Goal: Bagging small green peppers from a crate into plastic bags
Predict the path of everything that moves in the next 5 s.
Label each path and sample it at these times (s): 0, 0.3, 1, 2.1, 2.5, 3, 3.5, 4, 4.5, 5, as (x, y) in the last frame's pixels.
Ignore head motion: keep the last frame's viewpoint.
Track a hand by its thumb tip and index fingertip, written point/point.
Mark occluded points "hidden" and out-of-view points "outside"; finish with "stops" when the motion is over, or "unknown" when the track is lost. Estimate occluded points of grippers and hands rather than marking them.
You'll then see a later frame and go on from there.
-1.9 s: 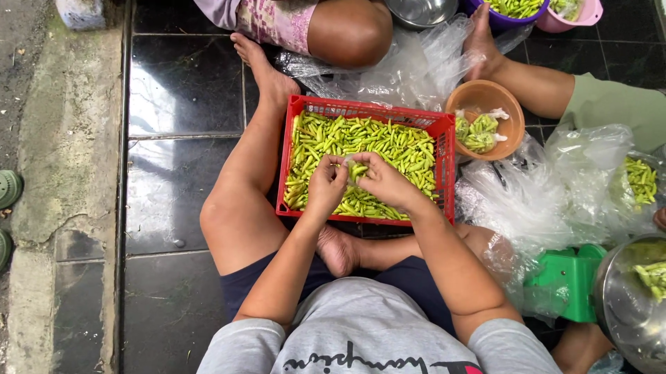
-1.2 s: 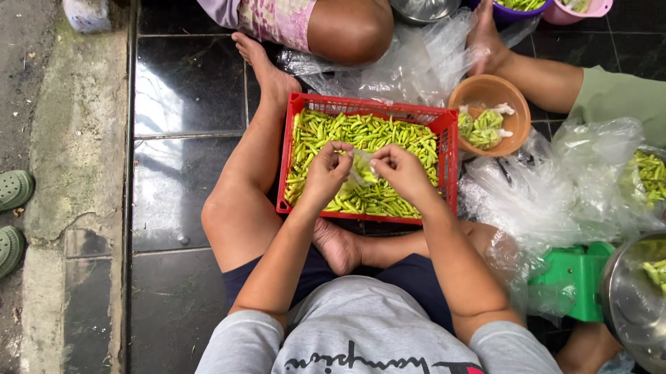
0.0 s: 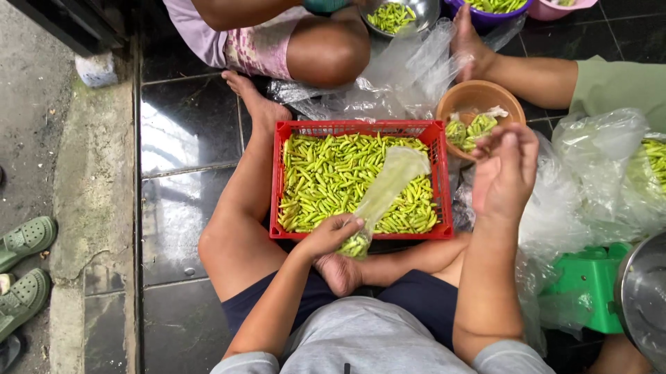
small clear plastic bag of green peppers: (373, 213) (382, 216) (349, 198) (381, 240) (376, 229) (368, 233) (383, 242) (383, 248) (393, 235) (460, 105)
left hand: (363, 222)/(361, 233) (380, 215)/(377, 213) (342, 200)/(366, 202) (373, 254)/(355, 193) (364, 235)/(345, 200) (370, 250)/(363, 204) (370, 244)/(376, 236) (373, 247)/(374, 235) (391, 248)/(383, 216) (356, 241)/(355, 222)
right hand: (512, 137)/(515, 127) (380, 196)/(371, 199) (394, 221)/(381, 228) (367, 229)/(372, 229) (375, 242)/(371, 232) (371, 248)/(373, 249) (369, 235)/(374, 233) (374, 246)/(383, 242) (388, 254)/(390, 219) (468, 200)/(474, 194)

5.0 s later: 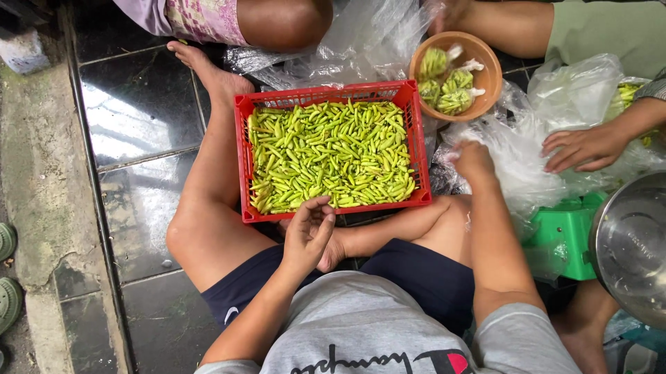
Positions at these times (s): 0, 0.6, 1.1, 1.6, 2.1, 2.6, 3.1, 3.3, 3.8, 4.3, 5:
clear plastic bag: hidden hidden (456, 154) (412, 184) (356, 183) (335, 193) (360, 195) (349, 197) (355, 200) (344, 209) (333, 199)
left hand: (331, 217)/(328, 197) (338, 222)/(339, 207) (346, 218)/(349, 208) (359, 215)/(361, 202) (349, 231)/(332, 187) (335, 217)/(341, 209) (336, 217)/(335, 211) (335, 218)/(334, 208) (336, 218)/(337, 207) (329, 213)/(330, 198) (343, 209)/(341, 211)
right hand: (446, 161)/(452, 155) (448, 164)/(449, 165) (486, 126)/(484, 134) (398, 189)/(394, 186) (349, 247)/(343, 228) (355, 217)/(349, 209) (346, 228)/(354, 223) (357, 214)/(355, 223) (343, 231)/(350, 215) (340, 235)/(346, 212) (351, 221)/(345, 219)

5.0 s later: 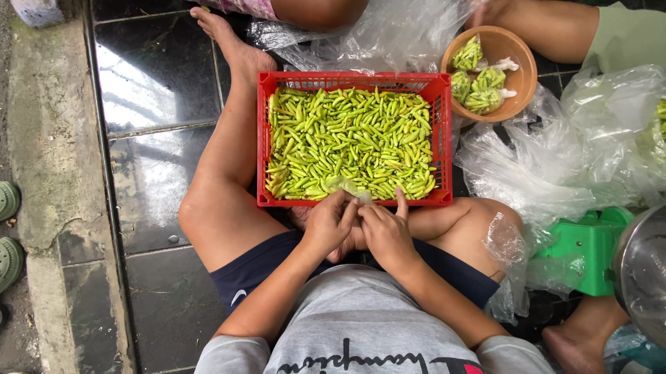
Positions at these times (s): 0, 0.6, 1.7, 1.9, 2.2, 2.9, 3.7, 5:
clear plastic bag: (349, 191) (345, 172) (348, 171) (348, 169) (348, 168) (344, 169) (336, 163) (337, 167)
handful of small green peppers: hidden hidden hidden (378, 152) (369, 149) (337, 170) hidden hidden
left hand: (359, 203)/(356, 205) (359, 189)/(345, 153) (359, 189)/(345, 155) (358, 184)/(342, 153) (359, 185)/(343, 151) (357, 181)/(337, 154) (350, 174)/(326, 150) (351, 176)/(330, 150)
right hand: (365, 216)/(359, 213) (387, 157)/(376, 147) (367, 158)/(362, 148) (375, 159)/(373, 147) (372, 153)/(363, 145) (350, 162)/(341, 161) (350, 187)/(354, 157) (348, 171)/(336, 160)

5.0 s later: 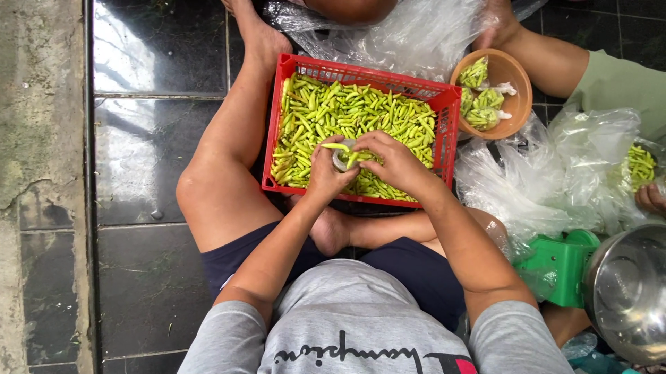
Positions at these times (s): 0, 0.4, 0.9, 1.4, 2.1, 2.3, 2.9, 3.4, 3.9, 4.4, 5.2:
left hand: (359, 169)/(341, 141) (358, 171)/(340, 138) (359, 170)/(345, 136) (360, 171)/(342, 137) (357, 170)/(337, 128) (351, 158)/(328, 125) (340, 158)/(332, 147) (348, 157)/(346, 154) (340, 153)/(338, 151) (347, 154)/(342, 150) (339, 149)/(337, 151)
right hand: (362, 163)/(353, 150) (353, 163)/(344, 146) (352, 159)/(351, 158) (344, 153)/(342, 137) (350, 162)/(342, 161) (353, 152)/(355, 142) (360, 156)/(365, 146) (362, 164)/(353, 161) (367, 180)/(368, 144) (348, 173)/(352, 152) (362, 155)/(358, 138)

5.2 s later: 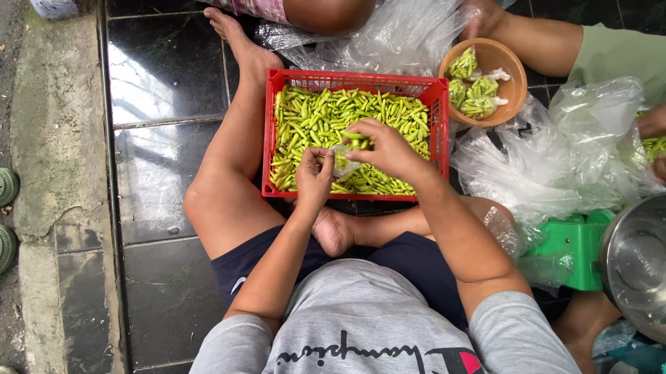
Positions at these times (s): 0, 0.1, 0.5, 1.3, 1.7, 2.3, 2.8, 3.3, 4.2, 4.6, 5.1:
clear plastic bag: (344, 162) (341, 162) (337, 164) (346, 154) (358, 152) (357, 150) (359, 151) (351, 151) (358, 173) (359, 171) (363, 167)
handful of small green peppers: (356, 141) (344, 151) (334, 153) hidden hidden hidden hidden hidden hidden hidden hidden
left hand: (330, 152)/(329, 154) (328, 153)/(328, 155) (320, 155)/(321, 155) (328, 145)/(327, 145) (344, 138)/(342, 138) (346, 145)/(344, 143) (355, 142)/(354, 138) (342, 153)/(340, 154) (350, 174)/(344, 155) (355, 164)/(351, 162) (357, 160)/(352, 155)
right hand: (348, 153)/(343, 138) (343, 161)/(336, 144) (351, 154)/(333, 139) (362, 154)/(362, 141) (371, 150)/(368, 141) (358, 158)/(362, 148) (361, 147)/(359, 148) (357, 151)/(360, 149) (370, 168)/(370, 155) (366, 170)/(361, 164) (381, 176)/(383, 159)

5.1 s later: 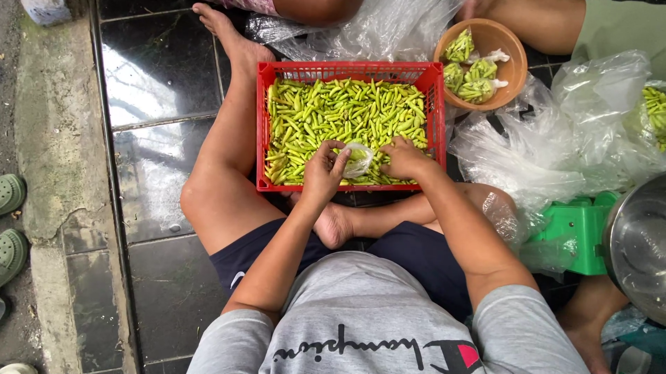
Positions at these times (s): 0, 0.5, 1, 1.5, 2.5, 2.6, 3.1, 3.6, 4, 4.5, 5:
clear plastic bag: (356, 160) (354, 160) (351, 162) (353, 157) (345, 154) (347, 149) (357, 153) (348, 198) (365, 173) (371, 167) (359, 144)
handful of small green peppers: hidden hidden (386, 156) (367, 149) hidden hidden hidden hidden hidden hidden hidden
left hand: (350, 153)/(345, 148) (344, 152)/(340, 150) (340, 152)/(337, 151) (342, 146)/(341, 145) (332, 143)/(333, 142) (336, 140)/(335, 137) (356, 173)/(359, 158) (349, 200)/(352, 186) (352, 209)/(356, 189) (357, 208)/(358, 185) (358, 188)/(368, 202)
right hand: (378, 168)/(379, 150) (372, 174)/(373, 158) (384, 162)/(380, 154) (365, 157)/(357, 145) (356, 138)/(347, 126) (354, 151)/(352, 132) (367, 130)/(367, 113) (369, 161)/(364, 157) (480, 84)/(476, 71) (424, 125)/(429, 114) (371, 134)/(376, 142)

